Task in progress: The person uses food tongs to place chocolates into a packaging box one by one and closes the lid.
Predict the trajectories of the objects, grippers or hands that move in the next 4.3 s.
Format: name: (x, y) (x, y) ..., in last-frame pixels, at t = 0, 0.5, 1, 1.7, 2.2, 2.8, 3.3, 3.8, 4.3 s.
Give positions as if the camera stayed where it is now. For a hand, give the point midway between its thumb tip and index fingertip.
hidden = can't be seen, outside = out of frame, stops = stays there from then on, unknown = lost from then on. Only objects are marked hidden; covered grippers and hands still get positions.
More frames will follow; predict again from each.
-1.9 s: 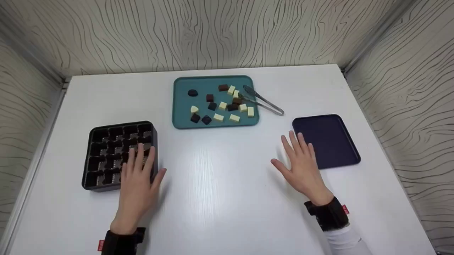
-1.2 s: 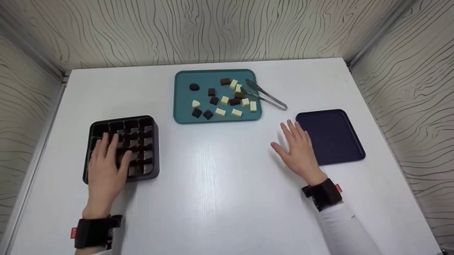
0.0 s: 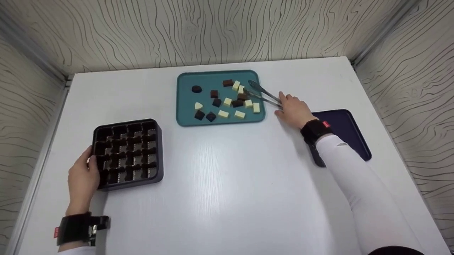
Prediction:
black compartment chocolate box: (128, 154) (151, 161) (189, 165) (211, 161) stops
metal food tongs: (267, 97) (266, 94) (277, 112) (272, 110) (269, 112) (266, 108) (264, 107) (265, 106) (257, 99)
white rectangular chocolate: (256, 108) (256, 108) (256, 108) (256, 108) (253, 105) (254, 105) (252, 105) (251, 105) (241, 98)
left hand: (98, 157) (122, 165) (162, 167) (184, 159) (184, 158) (185, 158) (186, 160) stops
right hand: (283, 109) (283, 109) (290, 124) (283, 126) (280, 126) (280, 122) (276, 118) (275, 116) (274, 112)

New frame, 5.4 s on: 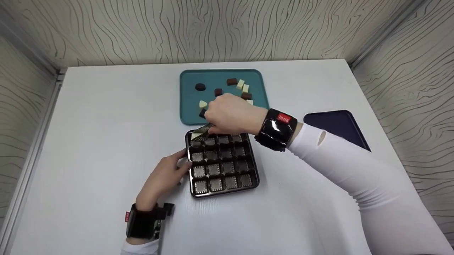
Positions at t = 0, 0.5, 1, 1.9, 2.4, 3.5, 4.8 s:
metal food tongs: hidden (197, 134) (210, 126) (236, 108) (261, 111) (245, 110) (228, 127)
white rectangular chocolate: hidden hidden (228, 112) (228, 112) (228, 112) (227, 111) (210, 134)

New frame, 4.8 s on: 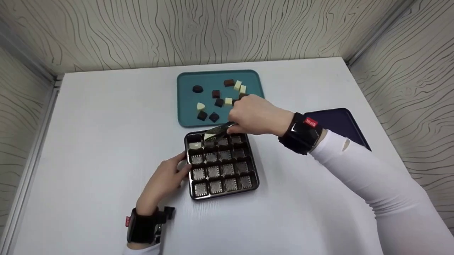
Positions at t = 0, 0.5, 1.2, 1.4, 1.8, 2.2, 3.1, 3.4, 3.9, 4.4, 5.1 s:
metal food tongs: (226, 128) (218, 132) (209, 139) (210, 139) (221, 131) (247, 122) (263, 113) (263, 112) (261, 111) (262, 112) (245, 128)
white rectangular chocolate: (242, 113) (242, 113) (242, 113) (242, 113) (242, 113) (242, 113) (242, 113) (242, 111) (242, 110) (243, 111) (226, 133)
right hand: (243, 136) (233, 139) (223, 138) (225, 140) (240, 138) (265, 134) (278, 125) (274, 124) (273, 123) (276, 124) (265, 137)

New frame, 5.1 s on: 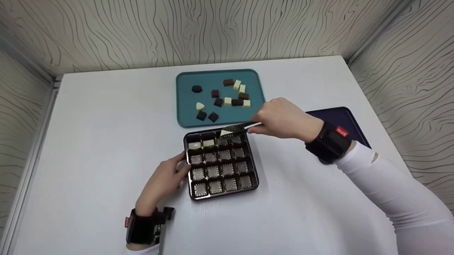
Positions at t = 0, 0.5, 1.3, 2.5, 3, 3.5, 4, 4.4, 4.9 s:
metal food tongs: (245, 127) (237, 129) (228, 134) (241, 124) (268, 109) (268, 103) (266, 104) stops
white rectangular chocolate: (225, 132) (222, 135) (220, 139) stops
right hand: (264, 136) (255, 136) (242, 139) (263, 132) (281, 120) (281, 113) (276, 113) (276, 115) (275, 117)

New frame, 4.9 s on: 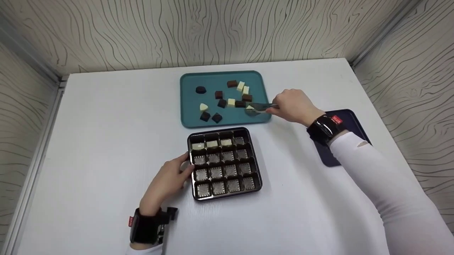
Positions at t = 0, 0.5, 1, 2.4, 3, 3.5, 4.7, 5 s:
metal food tongs: (269, 107) (269, 111) (261, 126) (245, 137) (247, 137) (256, 119) (256, 101) (258, 105)
white square chocolate: (250, 108) (249, 111) (242, 130) (239, 139) stops
right hand: (279, 119) (284, 122) (281, 135) (262, 142) (264, 141) (275, 128) (269, 113) (271, 115)

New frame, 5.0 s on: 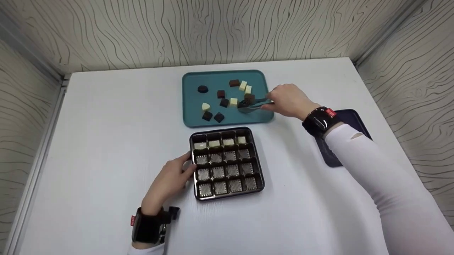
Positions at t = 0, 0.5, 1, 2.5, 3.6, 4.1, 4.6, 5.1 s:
metal food tongs: (260, 104) (259, 104) (259, 106) (218, 145) hidden (211, 148) (241, 117) (237, 114)
dark rectangular chocolate: (243, 105) (243, 106) (243, 107) (201, 152) hidden (201, 158) stops
right hand: (274, 115) (272, 115) (272, 117) (238, 155) (212, 157) (231, 153) (259, 128) (251, 124)

